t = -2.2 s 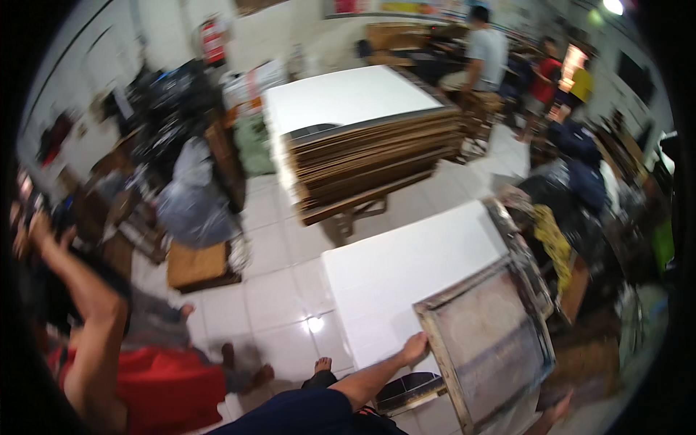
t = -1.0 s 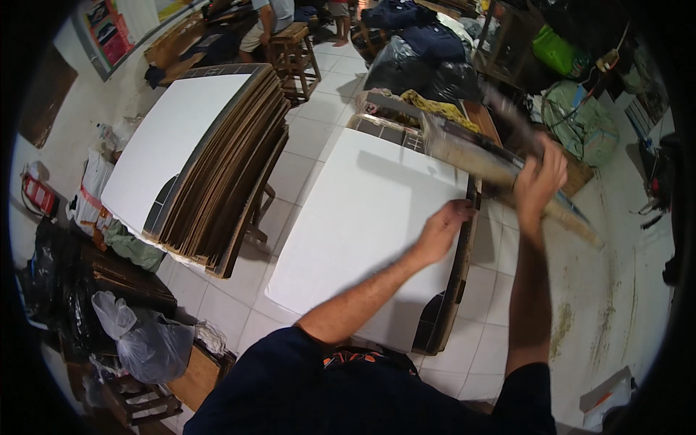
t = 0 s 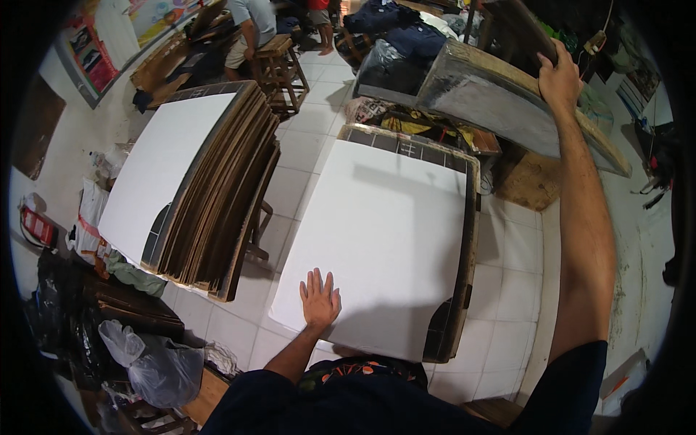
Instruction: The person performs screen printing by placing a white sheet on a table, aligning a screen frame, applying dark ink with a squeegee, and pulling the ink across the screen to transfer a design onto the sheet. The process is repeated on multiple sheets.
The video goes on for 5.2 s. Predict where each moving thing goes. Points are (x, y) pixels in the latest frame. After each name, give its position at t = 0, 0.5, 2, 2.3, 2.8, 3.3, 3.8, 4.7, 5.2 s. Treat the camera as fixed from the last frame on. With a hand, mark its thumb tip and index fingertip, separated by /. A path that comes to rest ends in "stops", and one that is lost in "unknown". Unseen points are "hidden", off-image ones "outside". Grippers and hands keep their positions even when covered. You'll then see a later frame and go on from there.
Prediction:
wooden screen printing frame: (513, 111) (511, 106) (514, 108) (517, 107) (515, 106) (519, 108) (530, 109) (526, 106) (526, 104)

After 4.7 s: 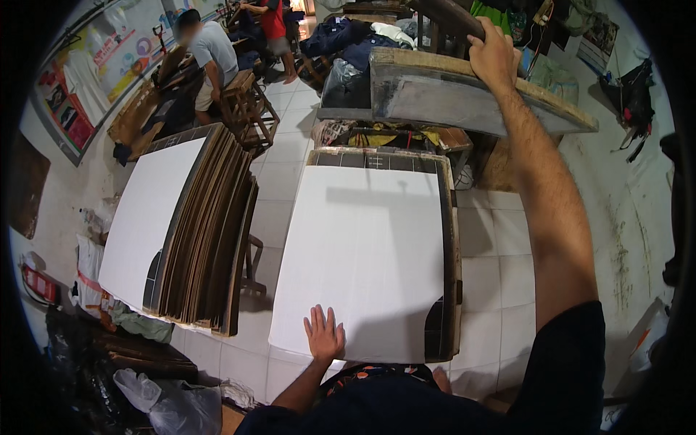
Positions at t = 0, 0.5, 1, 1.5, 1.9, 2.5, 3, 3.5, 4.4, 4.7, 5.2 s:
wooden screen printing frame: (473, 95) (472, 93) (473, 101) (470, 96) (469, 92) (446, 78) (442, 62) (437, 47) (452, 72) (455, 71) (460, 70)
dark wooden squeegee: (448, 18) (449, 21) (452, 29) (456, 38) (451, 36) hidden hidden hidden outside outside outside
right hand: (473, 38)/(475, 17) (473, 40)/(476, 21) (474, 41)/(478, 24) (474, 39)/(479, 22) (475, 37)/(480, 19) (466, 7)/outside unknown

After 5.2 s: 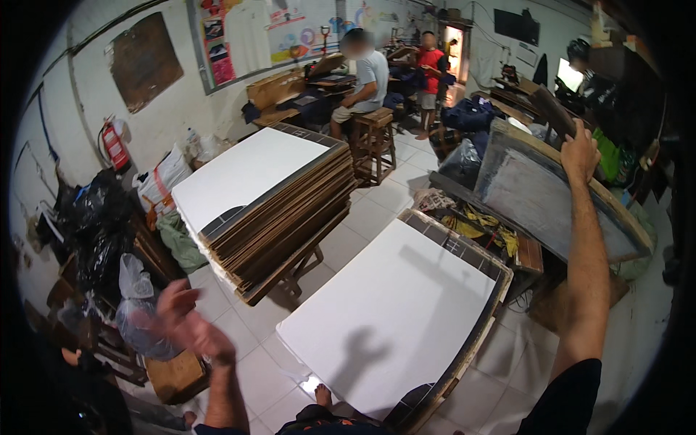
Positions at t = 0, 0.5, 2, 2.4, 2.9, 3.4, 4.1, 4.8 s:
wooden screen printing frame: (552, 194) (560, 204) (560, 218) (566, 220) (559, 217) (553, 221) (552, 227) (467, 333)
dark wooden squeegee: (552, 114) (560, 123) (564, 138) (561, 143) hidden hidden hidden (545, 364)
left hand: (196, 320)/(170, 289) (348, 366)/(347, 347) (371, 343)/(383, 326) (308, 325)/(296, 308) (307, 320)/(288, 307) (311, 320)/(290, 305) (314, 319)/(296, 301) (385, 332)/(392, 344)
right hand: (569, 138)/(574, 119) (576, 147)/(582, 128) (579, 162)/(588, 145) (576, 151)/(587, 139) (575, 149)/(582, 135) (577, 141)/(585, 128) (575, 159)/(583, 144) (533, 373)/(542, 374)

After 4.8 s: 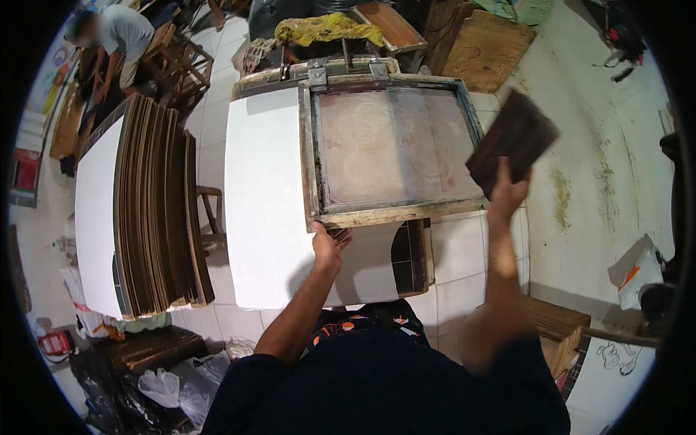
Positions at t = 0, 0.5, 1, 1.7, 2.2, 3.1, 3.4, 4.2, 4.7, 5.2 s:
dark wooden squeegee: (512, 141) (439, 145) (368, 211) (370, 210) (374, 206) stops
left hand: (315, 216)/(333, 217) (322, 228)/(332, 240) (312, 283)/(318, 297) (326, 272)/(330, 283) (261, 318)/(261, 320) (398, 327)/(397, 329) (396, 318)/(395, 316) (340, 270)/(340, 265) (302, 263)/(301, 260) (306, 281)/(306, 278)
right hand: (504, 157)/(514, 152) (450, 165)/(456, 149) (378, 223)/(367, 207) (383, 228)/(374, 206) (412, 253)/(410, 242) (384, 112)/(383, 96) (396, 105)/(391, 96) (401, 220)/(395, 221) (434, 201)/(428, 196) (445, 202)/(441, 194)

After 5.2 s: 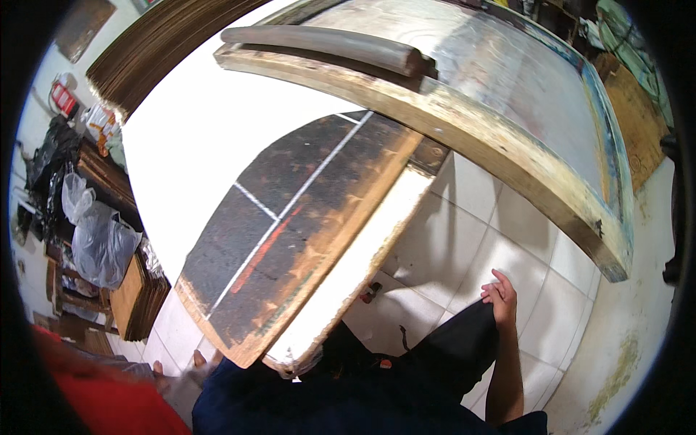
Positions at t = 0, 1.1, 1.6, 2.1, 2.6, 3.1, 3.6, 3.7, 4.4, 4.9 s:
dark wooden squeegee: (326, 49) (388, 26) (575, 104) (578, 122) stops
round plastic ink tub: hidden (156, 327) (84, 128) outside outside outside outside outside outside outside
green-handled spatula: hidden (162, 300) (121, 90) outside outside outside outside outside outside outside
left hand: (242, 235)/(247, 235) (126, 340)/(132, 351) (38, 152)/(48, 158) (170, 8)/(155, 33) (186, 2)/(165, 35) outside/(173, 9) outside outside outside outside
right hand: (490, 286)/(493, 271) (422, 44)/(444, 41) (595, 98)/(608, 86) outside outside outside outside outside outside outside

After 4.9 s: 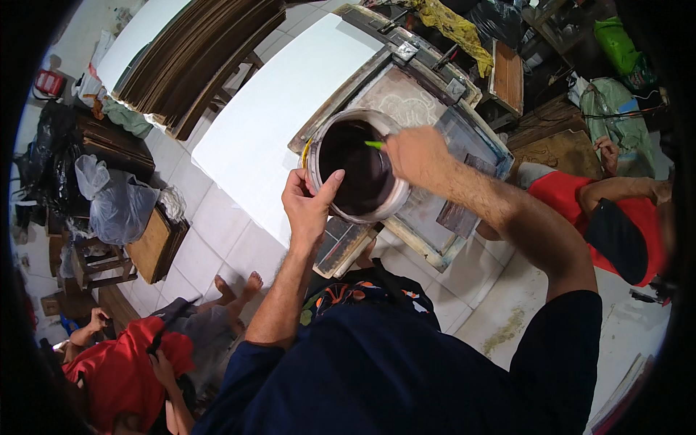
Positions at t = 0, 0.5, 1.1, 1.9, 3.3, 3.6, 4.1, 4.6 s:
round plastic ink tub: (358, 165) (359, 167) (362, 168) (352, 159) (292, 136) (306, 135) (351, 140) (362, 142)
green-handled spatula: (374, 145) (374, 139) (385, 170) (387, 168) (380, 184) (399, 187) (396, 137) (373, 166)
left hand: (335, 173)/(318, 181) (337, 174)/(318, 184) (343, 178)/(321, 191) (316, 162)/(301, 174) (248, 145)/(243, 153) (265, 140)/(255, 149) (318, 137)/(301, 147) (339, 141)/(321, 150)
right hand: (380, 152)/(400, 153) (387, 148)/(404, 148) (396, 175)/(410, 180) (425, 169)/(429, 195) (402, 208)/(407, 210) (423, 208)/(421, 215) (438, 148)/(438, 162) (386, 158)/(396, 172)

